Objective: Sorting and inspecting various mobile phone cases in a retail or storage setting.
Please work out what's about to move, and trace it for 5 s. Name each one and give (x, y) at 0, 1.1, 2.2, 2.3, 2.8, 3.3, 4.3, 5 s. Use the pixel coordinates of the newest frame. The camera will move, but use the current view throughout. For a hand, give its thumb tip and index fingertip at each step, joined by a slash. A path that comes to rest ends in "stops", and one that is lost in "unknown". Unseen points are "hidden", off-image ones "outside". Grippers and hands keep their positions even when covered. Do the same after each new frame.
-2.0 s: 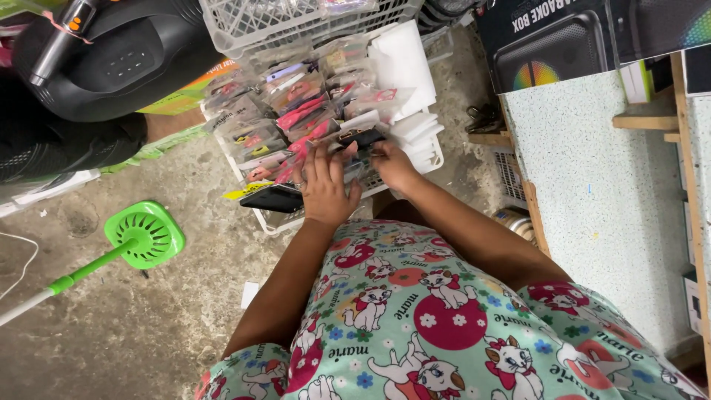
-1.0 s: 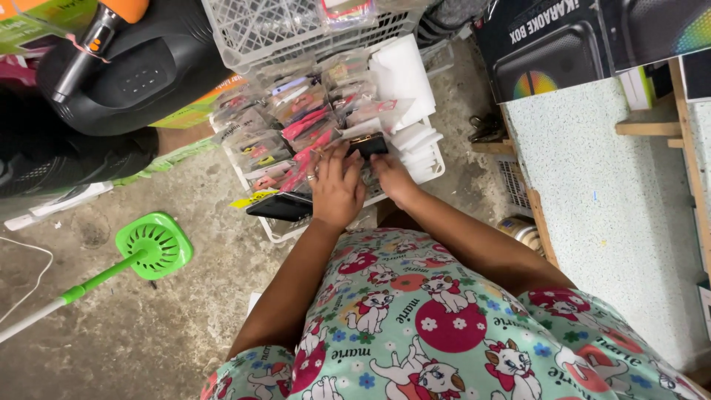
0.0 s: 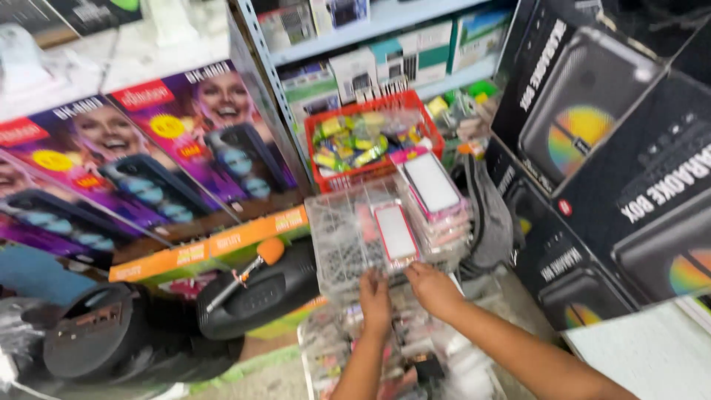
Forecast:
red-rimmed translucent phone case: (394, 232) (385, 263) (379, 299) (379, 302) (381, 311) (385, 318) (406, 324) (418, 313)
white foam insert: (394, 232) (385, 264) (381, 296) (381, 298) (380, 296) (424, 270) hidden hidden
left hand: (383, 276)/(375, 268) (371, 273)/(385, 271) (376, 304)/(385, 291) (373, 305)/(383, 293) (374, 311)/(390, 303) (382, 320)/(386, 305) (410, 327)/(411, 318) (413, 335)/(408, 334)
right hand: (413, 283)/(406, 273) (407, 308)/(399, 298) (409, 339)/(395, 309) (407, 339)/(396, 314) (411, 314)/(406, 304) (462, 259)/(460, 250) (451, 275)/(437, 278) (440, 315)/(429, 303)

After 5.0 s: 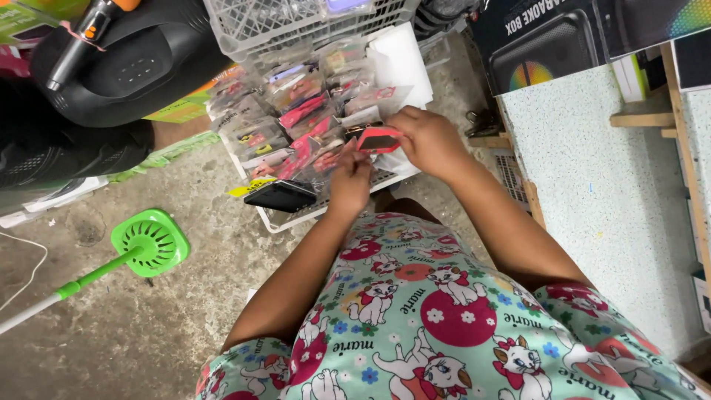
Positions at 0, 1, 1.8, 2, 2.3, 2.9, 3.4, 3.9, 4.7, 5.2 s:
red-rimmed translucent phone case: (380, 141) (373, 151) (373, 151) (396, 166) stops
purple phone case: (347, 4) (347, 4) (347, 4) (347, 4) (347, 4) (357, 19) (349, 30) (345, 45) (342, 67) (334, 82)
white foam insert: outside outside outside outside outside (357, 16) (349, 27) (345, 42) (342, 65) (333, 78)
left hand: (366, 159)/(361, 158) (387, 165)/(387, 148) (390, 174)/(392, 158) (394, 180)/(391, 165) (377, 171)/(396, 187) (335, 93)/(350, 93) (330, 88)/(345, 97) (339, 86)/(352, 91) (334, 74)/(350, 75) (342, 101)/(349, 91)
right hand: (401, 137)/(388, 123) (382, 156)/(372, 144) (387, 162)/(374, 136) (391, 140)/(391, 119) (386, 100)/(379, 87) (371, 86)/(369, 81) (364, 109)/(358, 99) (368, 110)/(362, 95) (370, 135)/(363, 121) (371, 153)/(354, 117)

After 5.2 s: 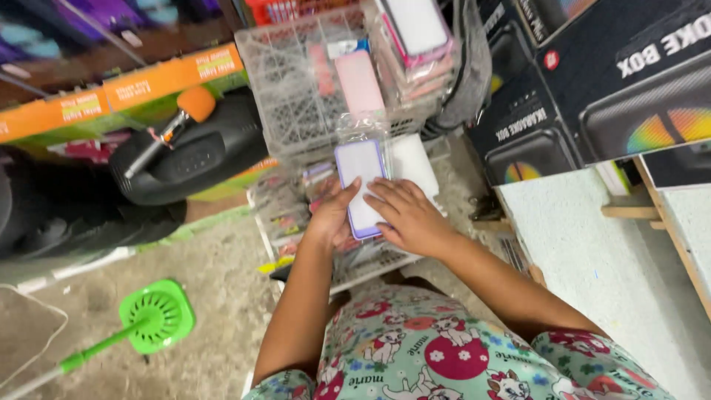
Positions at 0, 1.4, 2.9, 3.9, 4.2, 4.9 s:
purple phone case: (363, 188) (363, 217) (426, 213) (347, 239) (349, 237) (338, 249)
white foam insert: (362, 184) (420, 170) hidden hidden hidden hidden
left hand: (356, 183)/(361, 174) (351, 203)/(357, 197) (389, 241)/(389, 222) (340, 243)/(331, 240) (339, 245)/(328, 234) (319, 249)/(308, 226)
right hand: (381, 229)/(367, 198) (460, 141)/(453, 128) (441, 211)/(434, 200) (354, 230)/(357, 210) (354, 232)/(360, 208) (377, 208)/(381, 188)

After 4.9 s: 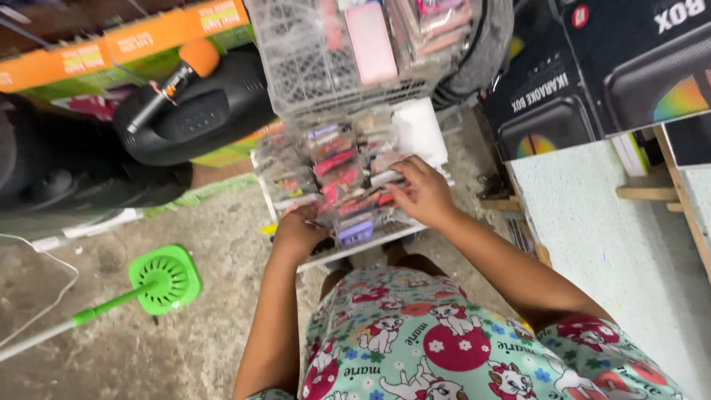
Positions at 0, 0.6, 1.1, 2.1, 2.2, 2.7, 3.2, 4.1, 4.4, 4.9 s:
light pink phone case: (371, 42) (371, 42) (383, 85) (369, 110) (367, 116) (353, 123) (343, 134) (350, 161) (357, 159) (352, 153)
white foam insert: (371, 43) (371, 43) (383, 84) (369, 111) (367, 117) (353, 125) (343, 136) (352, 166) (360, 164) (350, 157)
left hand: (328, 230)/(317, 207) (330, 130)/(338, 130) (337, 121)/(343, 126) (337, 125)/(357, 128) (339, 131)/(359, 135) (340, 149)/(352, 144) (341, 155)/(353, 145) (350, 169)/(364, 164) (348, 171)/(367, 164) (363, 172)/(362, 149)
right hand: (388, 189)/(393, 169) (393, 138)/(384, 119) (385, 137)/(376, 116) (373, 168)/(367, 160) (374, 175)/(367, 164) (368, 214)/(364, 182) (372, 191)/(356, 155) (372, 159)/(376, 139) (374, 151)/(379, 141) (373, 154)/(372, 142)

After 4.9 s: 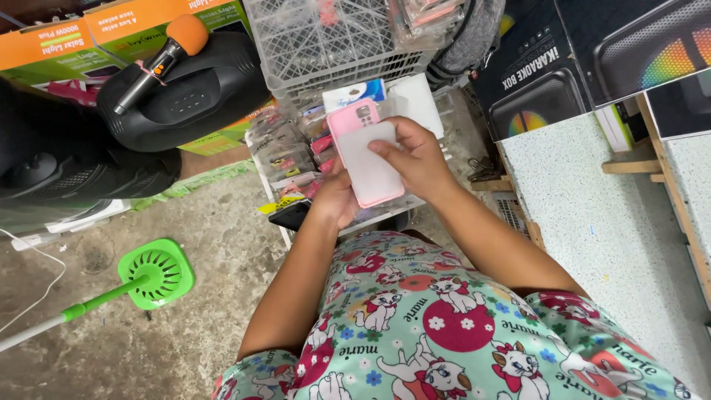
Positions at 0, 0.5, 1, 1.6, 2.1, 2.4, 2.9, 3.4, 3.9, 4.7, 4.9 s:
purple phone case: (358, 225) (358, 225) (358, 225) (358, 225) (366, 215) (395, 208) (391, 208) (377, 201) (348, 202) (364, 204) (364, 204)
light pink phone case: (366, 153) (369, 147) (392, 140) (452, 151) (452, 145) (461, 141) (440, 162) (437, 176) (400, 194) (382, 184) (378, 182)
white foam insert: (371, 163) (409, 145) hidden hidden hidden hidden hidden hidden hidden hidden hidden
left hand: (363, 165)/(361, 141) (366, 157)/(366, 143) (385, 154)/(377, 139) (415, 183)/(385, 157) (414, 224)/(419, 213) (373, 209)/(379, 199) (391, 228)/(381, 202) (364, 214)/(360, 205) (337, 220)/(329, 211) (337, 217)/(357, 191) (345, 218)/(358, 192)
right hand: (374, 147)/(373, 134) (409, 110)/(403, 110) (399, 133)/(397, 116) (458, 152)/(458, 140) (462, 144)/(465, 128) (476, 142)/(480, 126) (455, 161)/(454, 148) (452, 173)/(450, 160) (406, 197)/(396, 187) (397, 184)/(398, 175) (395, 173)/(395, 168)

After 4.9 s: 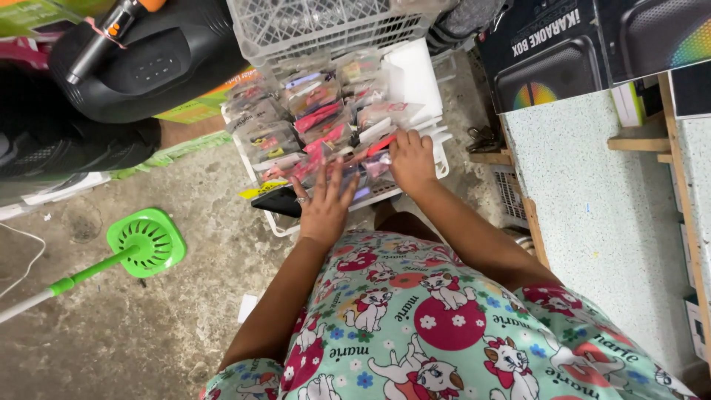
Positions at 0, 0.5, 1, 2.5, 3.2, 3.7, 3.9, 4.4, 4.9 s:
light pink phone case: (378, 164) (384, 172) (414, 175) stops
dark-rimmed case in magenta packaging: hidden hidden outside outside outside outside outside (393, 25) (381, 30)
black-rimmed case with white insert: hidden hidden hidden hidden hidden hidden hidden (349, 68) (324, 33)
left hand: (341, 201)/(356, 173) (356, 216)/(362, 173) (379, 175)/(373, 133) outside (411, 1)/outside (391, 30)/(390, 9) (376, 32)/(377, 17) (365, 80)/(371, 84) (350, 55)/(341, 44)
right hand: (394, 154)/(395, 148) (393, 175)/(401, 149) (449, 79)/(464, 56) outside outside (425, 18)/outside (422, 25)/(433, 7) (412, 49)/(418, 38) (406, 60)/(410, 45)

